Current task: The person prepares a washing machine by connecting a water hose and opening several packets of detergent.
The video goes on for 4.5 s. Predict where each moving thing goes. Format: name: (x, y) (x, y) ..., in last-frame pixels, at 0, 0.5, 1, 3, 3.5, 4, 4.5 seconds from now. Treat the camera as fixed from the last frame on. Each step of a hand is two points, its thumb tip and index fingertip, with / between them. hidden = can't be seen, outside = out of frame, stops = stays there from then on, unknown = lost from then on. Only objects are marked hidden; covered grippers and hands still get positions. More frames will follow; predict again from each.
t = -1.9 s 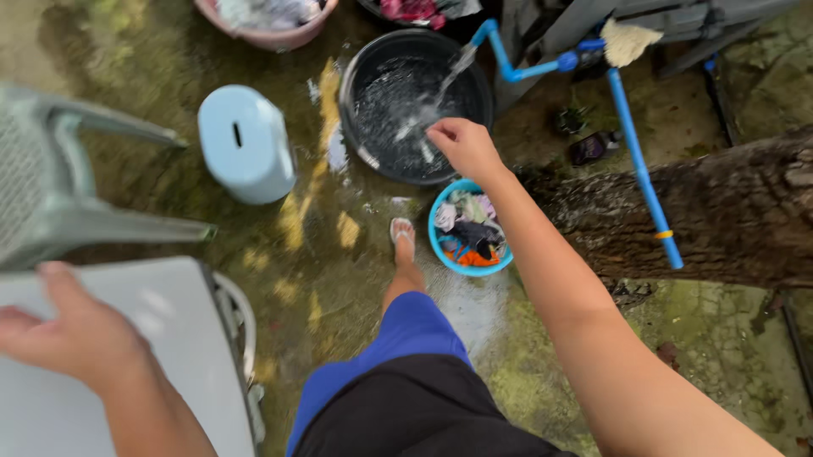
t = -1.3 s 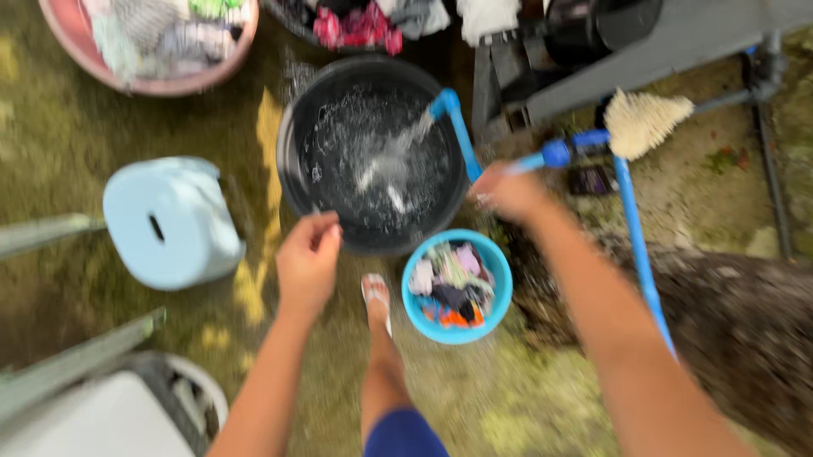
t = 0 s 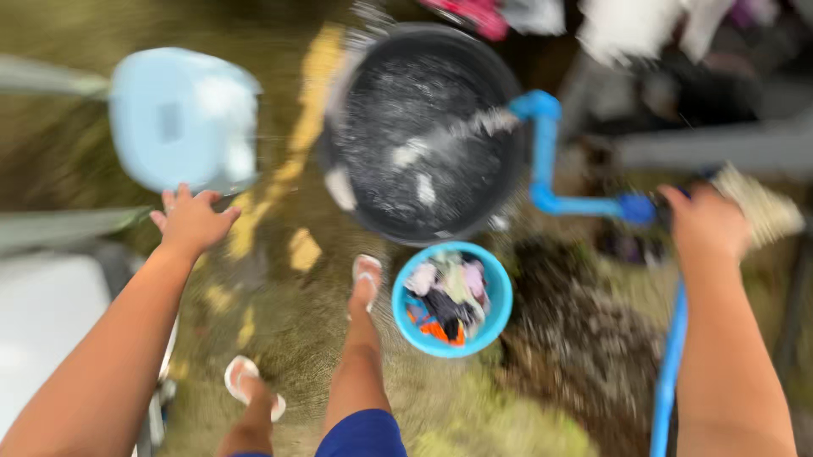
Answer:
left hand: (242, 212)/(219, 195) outside unknown
right hand: (663, 191)/(694, 206) (432, 185)/(460, 141) outside outside outside outside outside

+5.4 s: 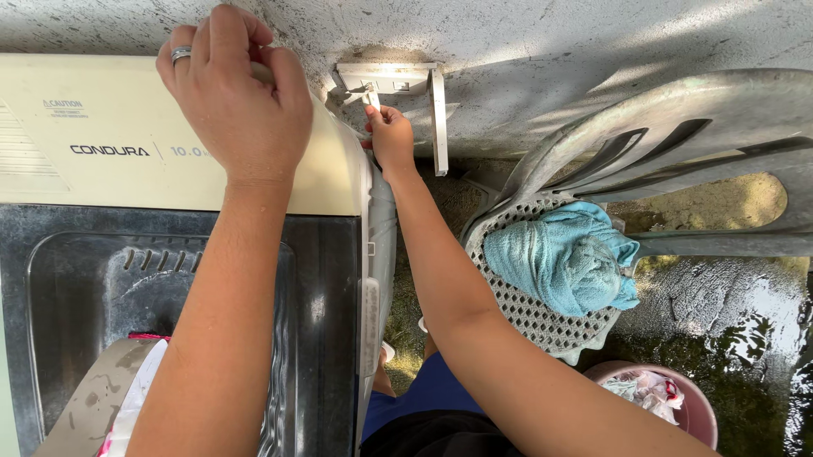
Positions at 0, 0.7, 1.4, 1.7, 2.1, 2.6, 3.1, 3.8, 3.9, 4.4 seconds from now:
white power plug: (371, 98) (371, 91) (322, 68) hidden hidden hidden hidden hidden hidden hidden
left hand: (255, 62)/(265, 60) (268, 55)/(268, 47) (282, 49)/(267, 45) (273, 43)/(266, 35) (285, 2)/outside outside (2, 389)/outside (134, 338)/(149, 335) (172, 299)/(182, 297) (102, 288)/(112, 267)
right hand: (369, 107)/(368, 113) (376, 100)/(366, 115) (365, 78)/(345, 90) (363, 86)/(349, 91) (396, 178)/(415, 137) outside outside (229, 285)/(228, 274) (192, 293)/(191, 279) (155, 324)/(174, 315)

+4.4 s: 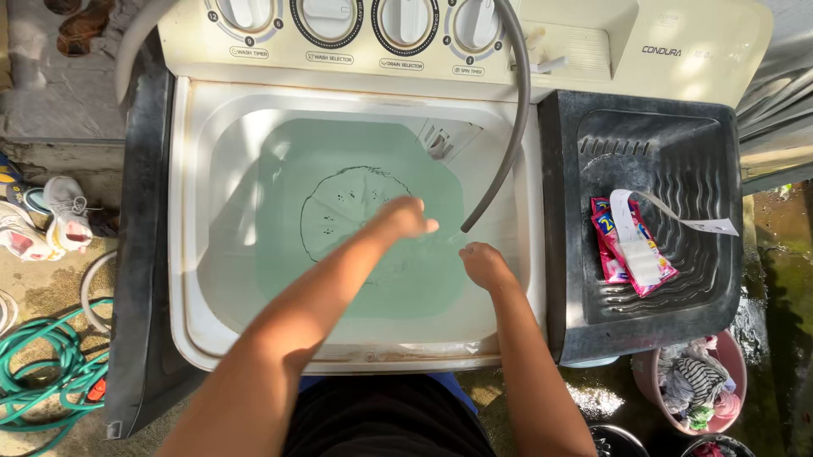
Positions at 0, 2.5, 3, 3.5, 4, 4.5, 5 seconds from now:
long white sachet holder strip: (624, 207) (626, 204) (624, 186) (630, 153) (651, 155) (645, 150) (618, 127)
left hand: (432, 218)/(419, 206) (309, 39)/(286, 30) (590, 212)/(582, 203) (638, 204)/(626, 217) (636, 219)/(638, 210) (614, 204)/(622, 198) (600, 198)/(608, 179)
right hand: (459, 253)/(460, 250) (642, 253)/(649, 245) (617, 259)/(654, 230) (631, 233)/(668, 209) (646, 205)/(649, 197) (646, 171)/(635, 176) (660, 173)/(658, 175)

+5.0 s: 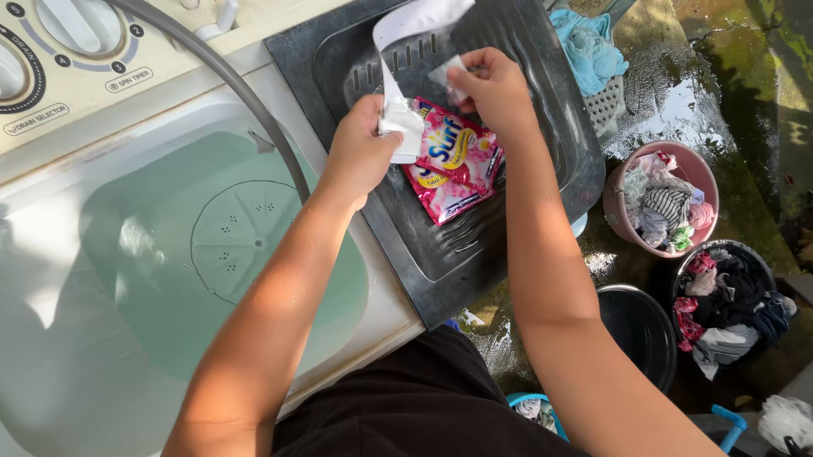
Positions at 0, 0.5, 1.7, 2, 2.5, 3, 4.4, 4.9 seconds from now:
long white sachet holder strip: (385, 38) (390, 51) (381, 45) (386, 36) (388, 36) (412, 34) (378, 146) (378, 146)
small clear sachet of white powder: (448, 76) (463, 91) (463, 91) (463, 91) (463, 91) (463, 91) (463, 91) hidden
small clear sachet of white powder: hidden hidden hidden hidden (416, 120) (436, 71) (217, 235) (217, 269)
left hand: (400, 134)/(401, 107) (403, 131)/(410, 103) (400, 134)/(405, 136) (403, 129)/(410, 121) (412, 132)/(421, 115) (412, 131)/(420, 126) (196, 226)/(207, 235) (226, 270)/(221, 263)
right hand: (455, 69)/(460, 69) (415, 134)/(418, 100) (499, 11)/(493, 39) (474, 104)/(489, 88) (428, 120)/(428, 107) (465, 58)/(460, 64) (229, 258)/(231, 230) (331, 257)/(335, 262)

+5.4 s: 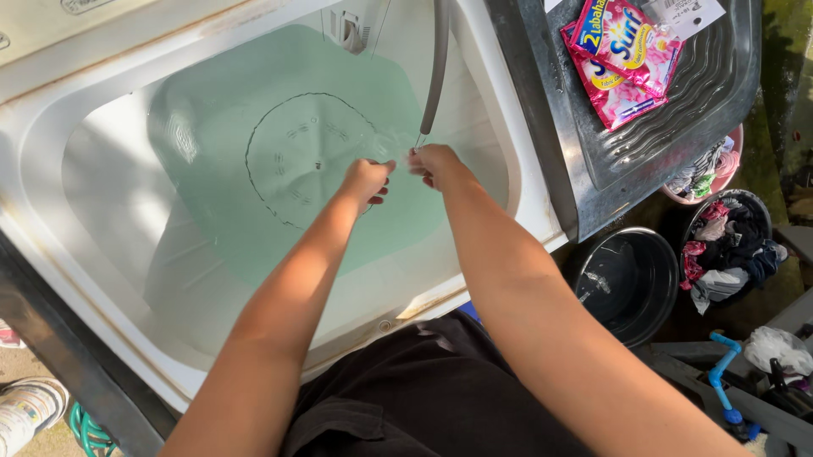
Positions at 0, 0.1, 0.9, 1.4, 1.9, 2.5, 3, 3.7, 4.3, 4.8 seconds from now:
small clear sachet of white powder: (385, 166) (409, 175) (412, 152) (407, 151) (411, 160) (407, 159) (406, 149) stops
left hand: (395, 162)/(389, 176) (407, 157)/(403, 169) (403, 154)/(408, 148) (401, 155)/(409, 142) (401, 146)/(401, 150) (409, 155)/(406, 156) (407, 151)/(400, 147) (398, 159)/(400, 152) (400, 161)/(404, 148) (401, 161)/(406, 146)

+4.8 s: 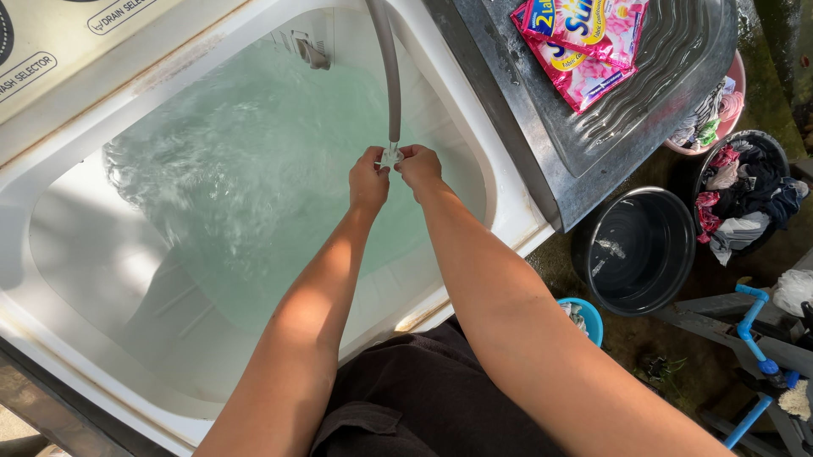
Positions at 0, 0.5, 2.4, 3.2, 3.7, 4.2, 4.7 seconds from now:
small clear sachet of white powder: (390, 157) (390, 153) hidden (379, 133) (446, 140) (496, 180) (526, 180)
right hand: (400, 167)/(397, 157) (395, 162)/(396, 154) (385, 183)/(381, 180) outside (473, 132)/(471, 106) (522, 145)/(507, 141) (542, 180)/(547, 177)

